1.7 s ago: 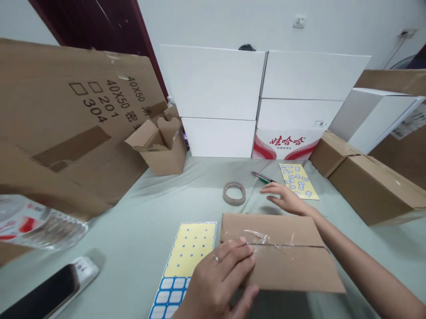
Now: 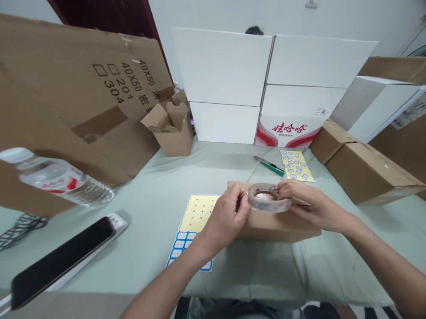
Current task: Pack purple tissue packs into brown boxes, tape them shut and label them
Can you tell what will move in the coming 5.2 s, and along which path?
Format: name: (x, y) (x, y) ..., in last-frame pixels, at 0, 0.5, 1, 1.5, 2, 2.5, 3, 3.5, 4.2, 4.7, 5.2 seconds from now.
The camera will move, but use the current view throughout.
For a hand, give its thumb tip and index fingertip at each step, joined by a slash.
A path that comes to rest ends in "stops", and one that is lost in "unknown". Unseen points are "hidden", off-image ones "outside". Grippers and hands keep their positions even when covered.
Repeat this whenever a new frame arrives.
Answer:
brown cardboard box: (273, 220) (273, 220) (273, 220) (273, 220) (270, 210) (273, 209) (274, 210) (277, 212) stops
roll of clear tape: (269, 198) (282, 191) (299, 196) (294, 197) (295, 196) (293, 194) (304, 197) (306, 194) (301, 191) (297, 189) (269, 156)
green utility knife: (270, 166) (270, 166) (270, 166) (270, 166) (270, 166) (270, 166) (270, 166) (270, 166) (283, 168) (280, 180) (294, 166)
left hand: (245, 195)/(245, 204) (238, 189)/(237, 198) (231, 193)/(234, 199) (227, 196)/(230, 200) (227, 191)/(225, 191) (269, 227)/(258, 200) (271, 239)/(267, 201) (294, 196)/(299, 191) (284, 193)/(287, 188) (280, 190)/(282, 189) (253, 153)/(256, 160)
right hand: (289, 206)/(279, 204) (295, 195)/(291, 191) (303, 195)/(289, 182) (293, 200)/(291, 195) (293, 197)/(290, 195) (306, 195)/(295, 186) (304, 200)/(302, 194) (302, 161)/(297, 162) (289, 168)/(280, 162) (286, 171)/(273, 176) (291, 171)/(283, 165)

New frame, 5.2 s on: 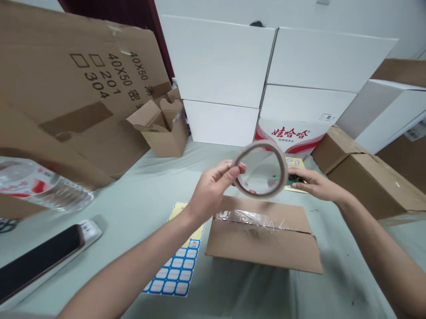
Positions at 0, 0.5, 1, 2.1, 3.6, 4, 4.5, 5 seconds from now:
roll of clear tape: (260, 170) (235, 182) stops
green utility knife: (290, 180) (262, 187) (260, 192) stops
yellow sheet with rows of blue-edged labels: (177, 251) (177, 251) (173, 246) (172, 285) (178, 290) (171, 263) (153, 247) (153, 247)
small blue-edged label: (194, 245) (194, 245) (194, 245) (196, 298) (193, 286) (181, 295) (163, 310) outside
left hand: (240, 166)/(245, 173) (233, 174)/(230, 171) (168, 226)/(168, 217) (167, 297)/(164, 282) (181, 288)/(180, 297) (169, 303)/(169, 315) (151, 310)/outside outside
right hand: (288, 185)/(279, 177) (269, 186)/(270, 183) unknown

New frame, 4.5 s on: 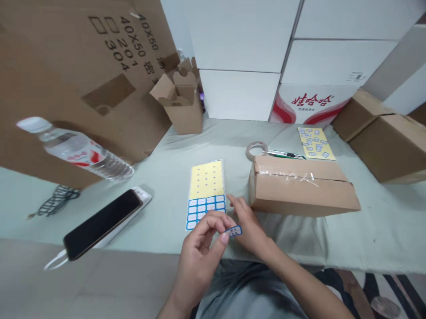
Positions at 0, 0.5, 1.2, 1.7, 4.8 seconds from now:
brown cardboard box: (301, 186) (301, 186) (293, 202) (308, 221) hidden
small blue-edged label: (234, 231) (280, 245) hidden hidden (265, 170)
left hand: (228, 228)/(224, 238) (279, 244)/(278, 254) (270, 236)/(260, 180) (330, 217)/(332, 180) (207, 227)/(209, 205)
right hand: (228, 218)/(227, 198) (293, 249)/(293, 256) (352, 196)/(347, 200) (333, 172)/(333, 175) unknown

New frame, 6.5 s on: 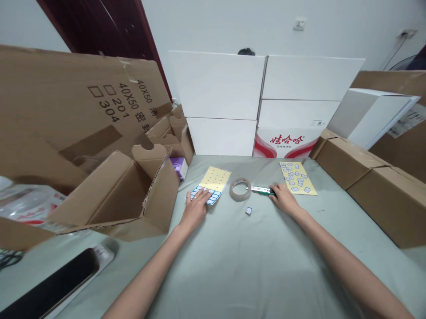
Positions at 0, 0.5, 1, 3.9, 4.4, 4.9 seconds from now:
green utility knife: (265, 191) (248, 172) (251, 175) stops
yellow sheet with rows of blue-edged labels: (210, 185) (215, 175) stops
brown cardboard box with notched flaps: (123, 199) (123, 199) (123, 199) (264, 249) stops
purple tissue pack: (178, 167) (178, 167) (178, 167) (178, 167) (168, 170) (194, 166)
left hand: (201, 204)/(214, 194) (221, 193)/(220, 183) (202, 222)/(191, 207) (169, 239)/(172, 229) (180, 169)/(160, 166) (203, 195)/(170, 158)
right hand: (270, 194)/(270, 188) (251, 178)/(254, 173) (264, 193)/(263, 191) (317, 205)/(306, 189) (317, 201)/(305, 191) (323, 210)/(294, 170)

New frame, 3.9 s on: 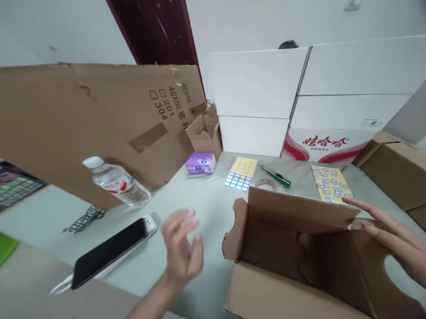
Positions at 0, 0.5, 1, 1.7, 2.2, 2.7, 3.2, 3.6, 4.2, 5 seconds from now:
brown cardboard box with notched flaps: (293, 257) (293, 254) (293, 254) (293, 254) (293, 253) (285, 239) (270, 225) (265, 226) (268, 231) (290, 249)
purple tissue pack: (200, 163) (201, 162) (230, 161) (298, 257) (287, 256) (288, 250) (268, 229) (264, 230) (272, 236) (285, 252)
small blue-edged label: hidden hidden hidden hidden hidden hidden (324, 241) (340, 251) (353, 223) hidden
left hand: (201, 224)/(205, 216) (211, 163)/(195, 158) (235, 190)/(210, 152) (223, 267)/(232, 236) (247, 290)/(244, 246) (242, 259)/(250, 258) (217, 236)/(219, 234) (220, 241)/(221, 236) (222, 248)/(226, 246) (245, 280)/(256, 279)
right hand: (366, 223)/(349, 201) (366, 218)/(348, 204) (385, 232)/(339, 177) (320, 244)/(301, 222) (401, 242)/(385, 226) (377, 309)/(358, 271) (349, 283)/(345, 265) (351, 270)/(341, 255) (359, 228)/(355, 233) (353, 221)/(349, 220)

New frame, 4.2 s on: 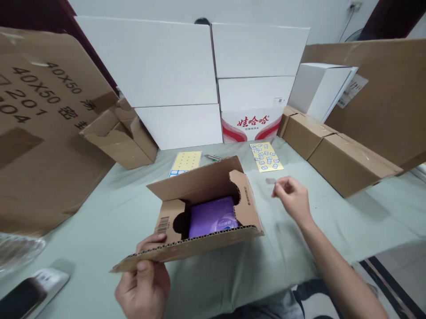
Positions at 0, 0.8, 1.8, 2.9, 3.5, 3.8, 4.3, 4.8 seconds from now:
roll of clear tape: (210, 174) (210, 174) (210, 174) (210, 174) (210, 174) (210, 174) (209, 177) (219, 157)
brown cardboard box with notched flaps: (205, 215) (225, 222) (259, 242) (259, 261) (239, 212) (235, 210) stops
purple tissue pack: (212, 218) (220, 227) (230, 242) hidden hidden hidden hidden hidden
left hand: (145, 257)/(156, 253) (175, 273)/(190, 265) (197, 261)/(186, 220) (194, 306)/(205, 299) (181, 221)/(189, 198) (186, 216)/(198, 202) (187, 230)/(210, 210) (204, 213)/(212, 213)
right hand: (274, 183)/(273, 188) (275, 179)/(274, 179) (301, 237)/(297, 235) (299, 264)/(299, 222) (269, 208)/(267, 186) (268, 184)/(259, 177) (215, 176)/(215, 173) (226, 150)/(227, 159)

